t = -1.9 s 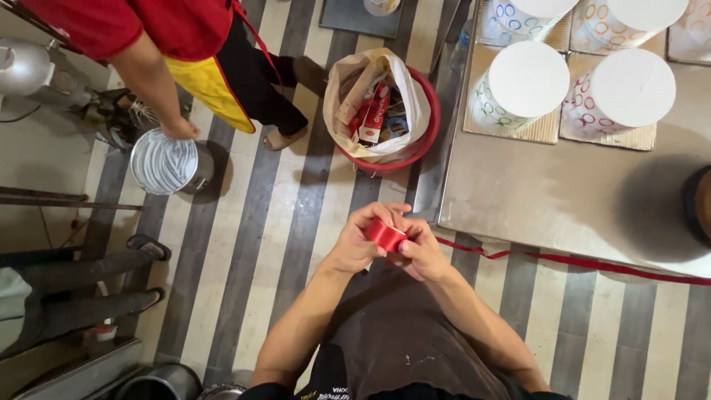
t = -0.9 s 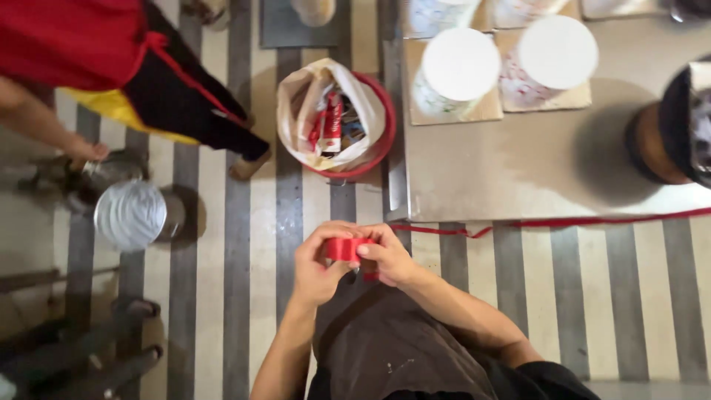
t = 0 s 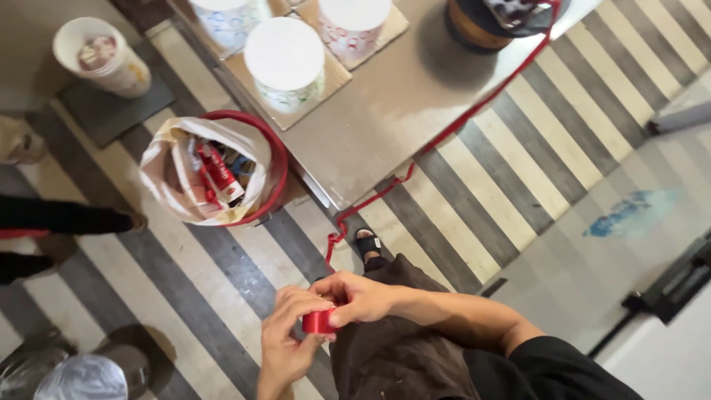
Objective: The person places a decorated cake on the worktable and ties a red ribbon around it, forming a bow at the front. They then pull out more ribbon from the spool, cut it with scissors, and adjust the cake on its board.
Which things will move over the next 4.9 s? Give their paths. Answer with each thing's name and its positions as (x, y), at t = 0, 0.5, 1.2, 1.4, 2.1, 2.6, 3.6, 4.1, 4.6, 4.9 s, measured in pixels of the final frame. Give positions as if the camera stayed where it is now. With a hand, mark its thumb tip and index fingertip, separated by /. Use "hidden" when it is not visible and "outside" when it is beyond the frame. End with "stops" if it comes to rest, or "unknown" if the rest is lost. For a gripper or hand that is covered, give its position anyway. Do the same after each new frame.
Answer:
red ribbon spool: (319, 322) (389, 299) (470, 274) (477, 268) (418, 257) (397, 259) (415, 195) (404, 189) (392, 190) (370, 195)
left hand: (337, 325)/(325, 302) (408, 316)/(395, 287) (488, 280)/(479, 254) (492, 276)/(486, 251) (434, 262)/(426, 228) (412, 272)/(401, 247) (430, 195)/(426, 177) (425, 190)/(414, 171) (413, 198)/(402, 180) (389, 198)/(374, 183)
right hand: (327, 319)/(315, 317) (401, 297)/(378, 301) (474, 288)/(459, 287) (483, 276)/(465, 276) (430, 246)/(421, 248) (421, 256)/(388, 247) (415, 189)/(400, 205) (409, 177)/(388, 183) (398, 177)/(382, 180) (393, 175)/(398, 180)

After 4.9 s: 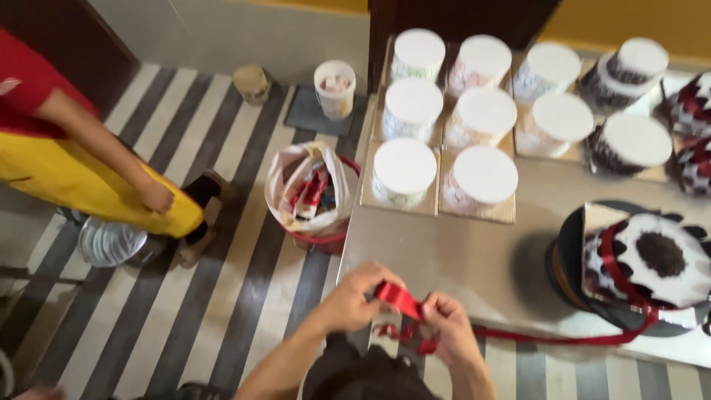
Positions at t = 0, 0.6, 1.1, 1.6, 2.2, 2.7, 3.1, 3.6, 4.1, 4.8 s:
red ribbon spool: (392, 296) (406, 304) (401, 313) (395, 315) (392, 312) (372, 294) (376, 312) (387, 329) (381, 326) (388, 328)
left hand: (398, 310)/(399, 289) (402, 315)/(411, 295) (406, 335)/(411, 308) (393, 329)/(400, 311) (390, 333)/(397, 309) (358, 291)/(378, 284) (367, 305)/(387, 299) (381, 343)/(393, 321) (393, 347)/(398, 325) (386, 334)/(393, 325)
right hand: (426, 305)/(426, 312) (424, 316)/(400, 303) (420, 317)/(401, 308) (404, 315)/(395, 308) (404, 317)/(390, 304) (413, 315)/(416, 320) (386, 338)/(389, 344) (394, 342)/(385, 325) (395, 334)/(376, 326) (398, 350)/(374, 328)

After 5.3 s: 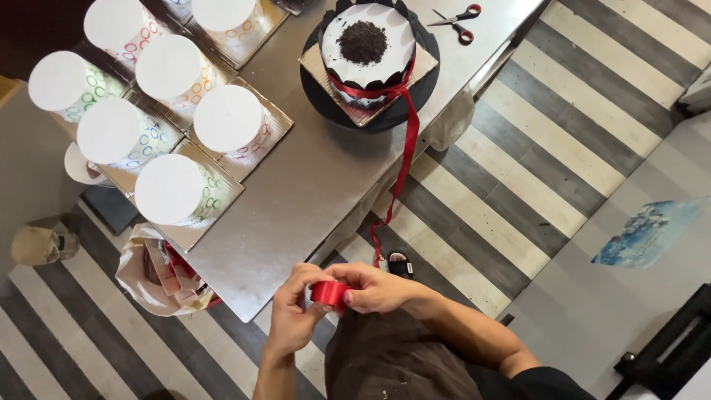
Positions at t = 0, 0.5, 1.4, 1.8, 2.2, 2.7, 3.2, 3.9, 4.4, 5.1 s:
red ribbon spool: (329, 293) (335, 300) (340, 271) (349, 266) (329, 259) (329, 259) (240, 269) (268, 245) (269, 243) (303, 219)
left hand: (337, 304)/(330, 282) (334, 310)/(334, 287) (342, 280)/(335, 251) (340, 275)/(341, 255) (316, 264)/(319, 244) (327, 264)/(322, 240) (236, 263)/(241, 262) (262, 239)/(249, 232) (259, 237)/(252, 233) (312, 229)/(289, 212)
right hand: (350, 293)/(324, 292) (337, 295)/(331, 296) (352, 270)/(345, 278) (361, 252)/(346, 260) (361, 264)/(344, 255) (347, 260)/(338, 271) (357, 195)/(359, 200) (320, 209)/(315, 190) (335, 229)/(332, 215) (312, 220)/(300, 216)

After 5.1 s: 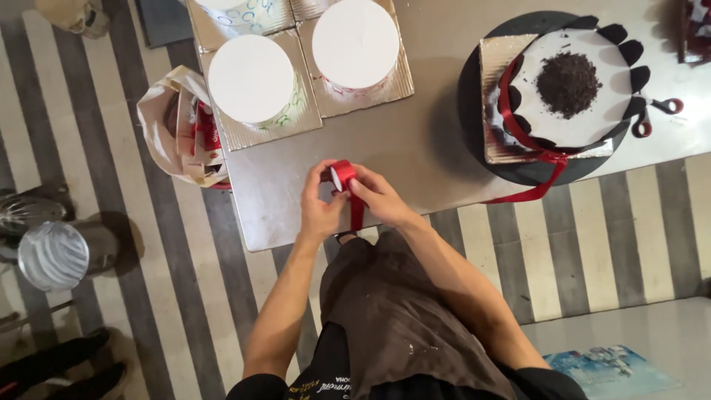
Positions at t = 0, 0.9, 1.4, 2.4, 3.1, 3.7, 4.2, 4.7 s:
red ribbon spool: (342, 176) (375, 195) (384, 185) (390, 186) (401, 197) (403, 190) (399, 204) (381, 175)
left hand: (347, 192)/(333, 163) (377, 190)/(378, 200) (394, 192)/(397, 200) (402, 193)/(399, 189) (403, 191)/(405, 191) (410, 193)/(411, 189) (403, 200)/(404, 172) (382, 175)/(373, 142)
right hand: (351, 182)/(339, 167) (384, 224)/(395, 173) (381, 224)/(405, 202) (383, 217)/(401, 187) (396, 232)/(418, 195) (397, 211)/(418, 185) (387, 228)/(405, 195) (393, 221)/(406, 209)

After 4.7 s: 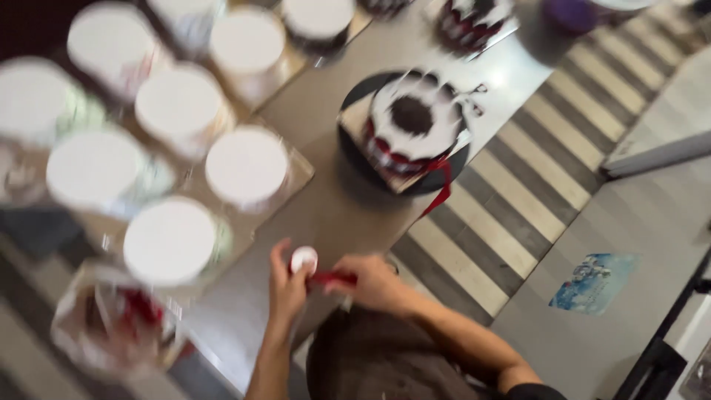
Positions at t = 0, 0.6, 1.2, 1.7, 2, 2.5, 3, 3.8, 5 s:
red ribbon spool: (303, 262) (333, 278) (326, 271) (328, 279) (329, 276) (331, 277) (329, 284) (312, 273) (307, 275)
left hand: (307, 262)/(287, 241) (334, 281)/(333, 254) (334, 272)/(309, 249) (337, 283)/(320, 258) (339, 280)/(319, 255) (342, 276)/(317, 251) (335, 286)/(321, 256) (317, 272)/(297, 243) (304, 276)/(289, 244)
right hand: (329, 291)/(334, 276) (330, 301)/(326, 264) (322, 287)/(325, 258) (327, 297)/(325, 263) (326, 292)/(327, 266) (330, 293)/(329, 266) (333, 304)/(325, 261) stops

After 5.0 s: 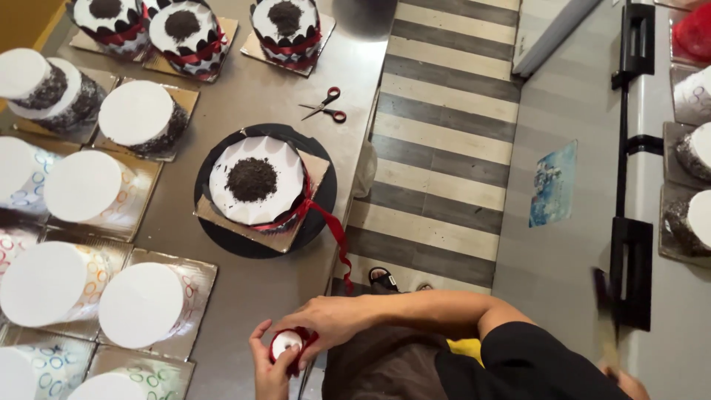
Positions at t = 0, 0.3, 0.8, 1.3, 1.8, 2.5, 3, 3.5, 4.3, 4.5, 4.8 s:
red ribbon spool: (287, 346) (274, 337) (282, 354) (296, 365) (297, 364) (305, 357) (315, 359) (314, 384) (315, 388) (316, 366) (319, 382)
left hand: (292, 343)/(267, 321) (291, 339)/(261, 323) (288, 352)/(263, 338) (304, 362)/(282, 339) (308, 362)/(279, 340) (307, 357)/(289, 344) (317, 360)/(301, 342) (320, 379)/(296, 348) (323, 387)/(306, 354) (325, 370)/(296, 349) (320, 378)/(307, 352)
right hand: (302, 361)/(281, 332) (286, 358)/(273, 332) (289, 381)/(274, 347) (303, 387)/(283, 350) (298, 383)/(296, 349) (307, 383)/(298, 344) (320, 384)/(312, 345) outside/(305, 365) outside/(295, 370) (322, 390)/(309, 355) outside/(293, 366)

